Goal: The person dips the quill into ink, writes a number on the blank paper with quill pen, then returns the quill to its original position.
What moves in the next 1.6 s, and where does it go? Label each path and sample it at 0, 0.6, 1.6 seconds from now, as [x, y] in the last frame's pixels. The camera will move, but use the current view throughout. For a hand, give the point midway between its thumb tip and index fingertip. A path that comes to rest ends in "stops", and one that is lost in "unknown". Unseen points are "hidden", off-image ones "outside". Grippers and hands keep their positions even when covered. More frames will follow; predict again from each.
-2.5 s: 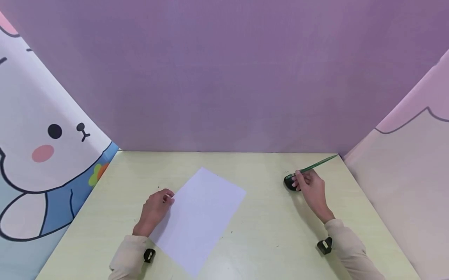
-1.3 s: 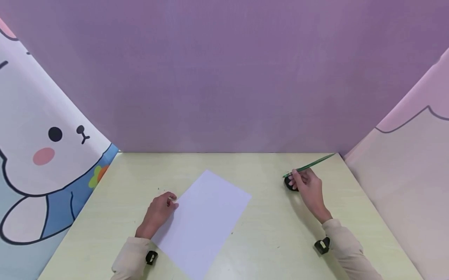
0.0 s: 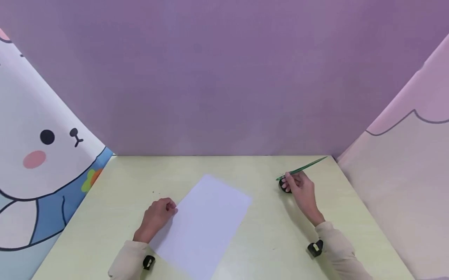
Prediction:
white sheet of paper: [203, 227] [206, 227] [213, 227]
left hand: [174, 210] [177, 212] [182, 219]

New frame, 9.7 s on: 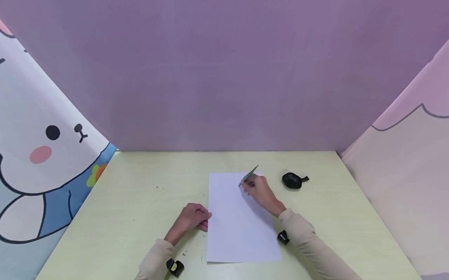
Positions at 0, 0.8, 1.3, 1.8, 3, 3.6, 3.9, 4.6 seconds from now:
green quill pen: [248, 176] [247, 178] [246, 180] [245, 181] [243, 189] [243, 191] [242, 192] [245, 194]
right hand: [240, 184] [237, 188] [236, 190] [235, 192] [234, 201] [233, 204] [234, 206] [236, 209]

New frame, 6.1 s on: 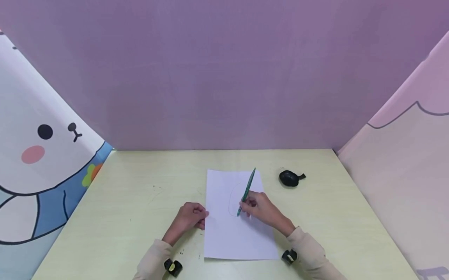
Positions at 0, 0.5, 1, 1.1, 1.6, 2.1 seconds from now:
right hand: [239, 207] [240, 207] [243, 204] [243, 204] [246, 202] [246, 201]

